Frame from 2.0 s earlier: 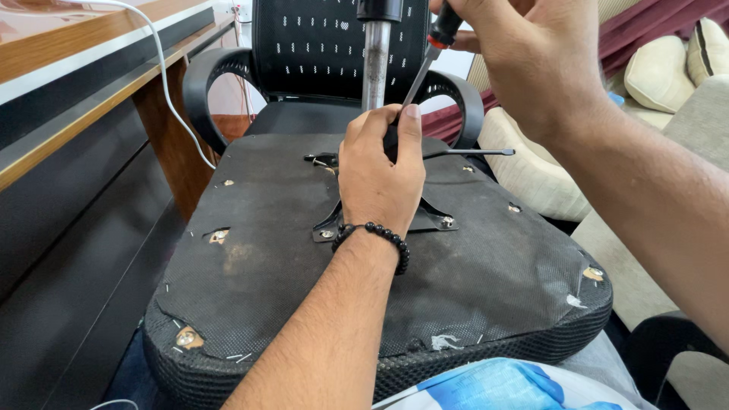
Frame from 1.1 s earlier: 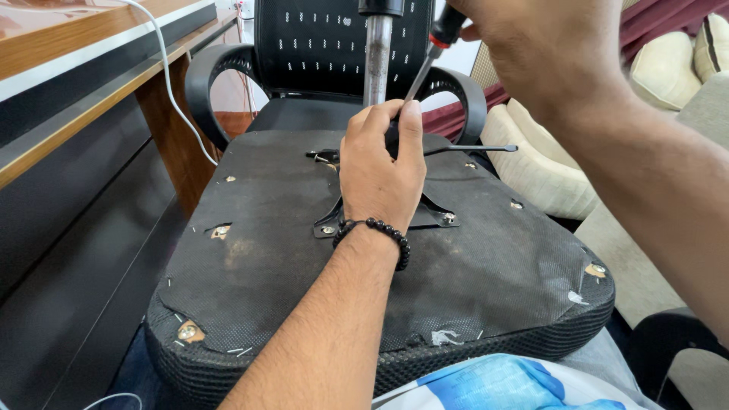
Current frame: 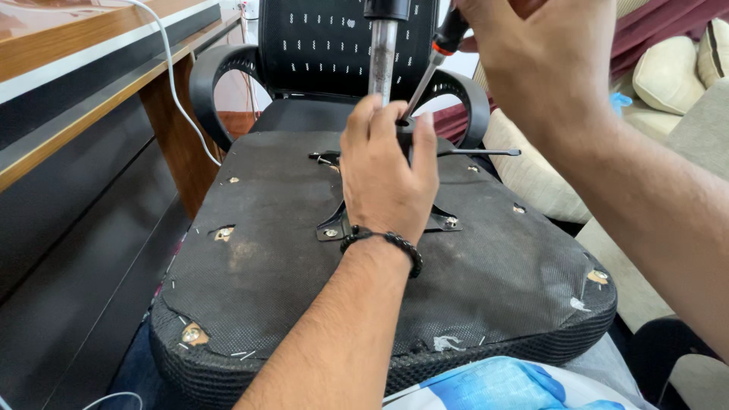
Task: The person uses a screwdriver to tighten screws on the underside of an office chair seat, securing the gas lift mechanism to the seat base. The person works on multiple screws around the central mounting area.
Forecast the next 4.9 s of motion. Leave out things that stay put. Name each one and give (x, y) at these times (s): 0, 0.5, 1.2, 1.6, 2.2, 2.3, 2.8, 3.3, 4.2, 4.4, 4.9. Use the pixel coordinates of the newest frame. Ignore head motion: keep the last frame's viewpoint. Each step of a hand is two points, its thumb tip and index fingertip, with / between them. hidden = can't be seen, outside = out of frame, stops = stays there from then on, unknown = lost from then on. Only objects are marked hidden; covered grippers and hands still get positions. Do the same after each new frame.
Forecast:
red and black screwdriver: (449, 33) (472, 55) (582, 203) (535, 224) (523, 244) (518, 244) (521, 256) (525, 236) (523, 220) (527, 233) (525, 217)
left hand: (428, 116)/(405, 103) (432, 105)/(422, 96) (519, 223)/(491, 200) (469, 247)/(432, 217) (408, 250)/(388, 224) (406, 249)/(386, 225) (430, 249)/(427, 244) (434, 243)/(439, 236) (445, 244)/(436, 242) stops
right hand: outside/(472, 20) (432, 10)/(440, 43) (552, 154)/(516, 186) (484, 206)/(476, 218) (463, 237)/(465, 219) (462, 248)/(477, 223) (463, 255)/(476, 241) (490, 241)/(513, 226) (536, 219)/(561, 193) (530, 224)/(544, 189) (523, 237)/(541, 184)

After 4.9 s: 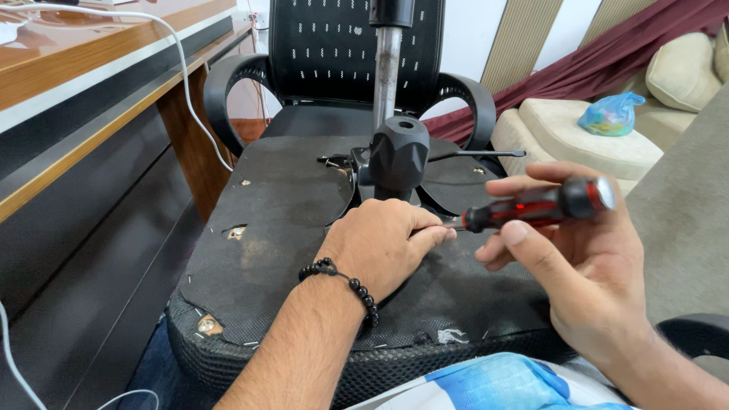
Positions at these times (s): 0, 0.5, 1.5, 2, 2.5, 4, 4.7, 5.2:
red and black screwdriver: (523, 211) (518, 214) (517, 208) (516, 214) (515, 209) (487, 194) (491, 193) (495, 186)
right hand: (520, 230)/(538, 179) (520, 236)/(526, 184) (521, 229)/(526, 181) (523, 232)/(523, 177) (512, 229)/(524, 192) (472, 220)/(481, 191) (477, 219)/(468, 178) (477, 212)/(476, 178)

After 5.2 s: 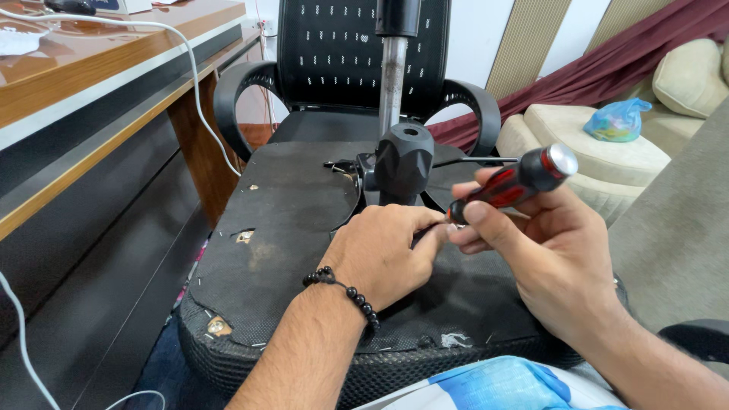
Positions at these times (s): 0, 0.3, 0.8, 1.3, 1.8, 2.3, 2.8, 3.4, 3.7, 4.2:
red and black screwdriver: (498, 191) (498, 192) (495, 196) (508, 199) (508, 200) (514, 199) (503, 202) (503, 204) (512, 211) (510, 199)
right hand: (480, 217)/(479, 183) (487, 221)/(479, 177) (474, 227)/(470, 196) (478, 214)/(483, 190) (473, 215)/(476, 195) (484, 208)/(486, 188) (473, 224)/(467, 193) (486, 228)/(475, 192) (477, 218)/(484, 197) (492, 218)/(487, 185)

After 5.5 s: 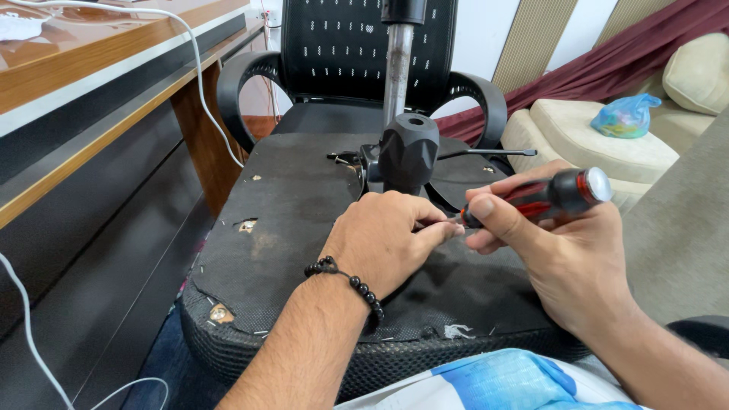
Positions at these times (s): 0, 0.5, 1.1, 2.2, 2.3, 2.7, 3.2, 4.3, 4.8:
red and black screwdriver: (523, 204) (526, 216) (512, 200) (502, 179) (509, 190) (503, 184) (510, 192) (505, 181) (507, 189)
left hand: (453, 229)/(447, 230) (454, 231)/(448, 234) (450, 225)/(452, 227) (450, 227)/(440, 221) (453, 227)/(440, 224) (445, 225)/(444, 224) (448, 228)/(450, 225) (444, 223)/(446, 221) (443, 224)/(443, 216)
right hand: (490, 202)/(494, 186) (482, 206)/(487, 196) (486, 218)/(481, 180) (491, 210)/(482, 180) (483, 210)/(481, 191) (489, 210)/(482, 180) (480, 210)/(475, 196) (482, 208)/(473, 181) (479, 209)/(476, 185)

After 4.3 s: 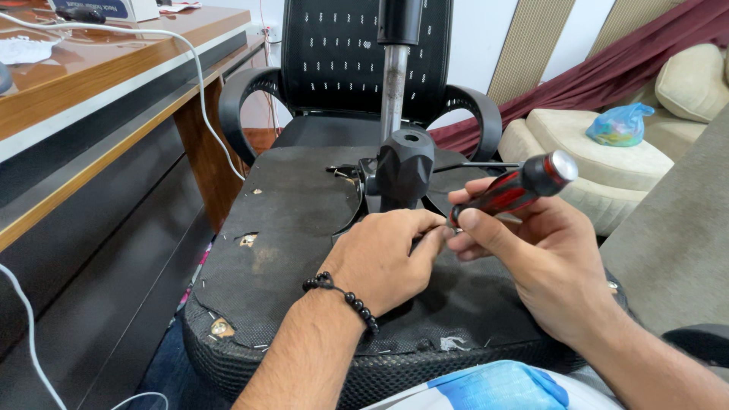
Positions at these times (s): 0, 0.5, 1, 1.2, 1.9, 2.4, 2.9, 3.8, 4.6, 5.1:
red and black screwdriver: (499, 195) (501, 201) (511, 213) (490, 194) (505, 217) (511, 215) (507, 213) (500, 212) (491, 207) (491, 214)
right hand: (477, 221)/(468, 194) (475, 222)/(471, 198) (471, 227)/(468, 208) (485, 226)/(476, 188) (470, 234)/(471, 209) (476, 226)/(484, 204) (483, 230)/(481, 197) (477, 236)/(477, 196) (476, 239)/(469, 204) (480, 246)/(467, 204)

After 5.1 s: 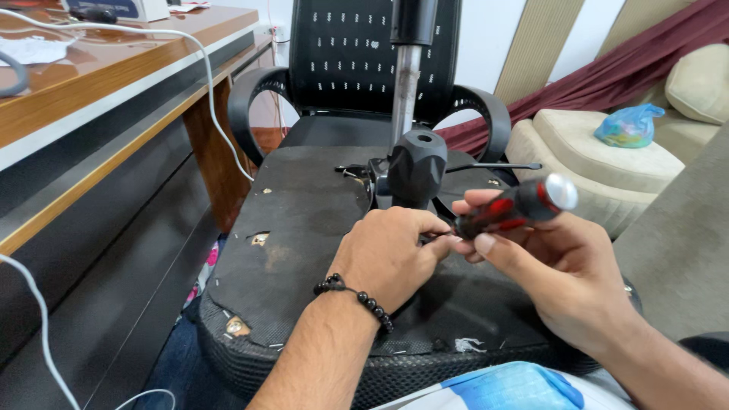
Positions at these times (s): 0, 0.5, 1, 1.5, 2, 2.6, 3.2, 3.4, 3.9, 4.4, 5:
red and black screwdriver: (501, 213) (526, 220) (517, 208) (520, 214) (513, 192) (518, 206) (514, 220) (512, 197) (522, 206) (516, 216) (506, 193)
right hand: (490, 245)/(477, 203) (479, 229)/(483, 218) (491, 227)/(480, 200) (495, 233)/(481, 198) (500, 223)/(492, 183) (488, 223)/(482, 203) (482, 225)/(479, 197) (490, 222)/(487, 194) (493, 216)/(502, 200) (471, 206)/(487, 207) (463, 221)/(472, 206)

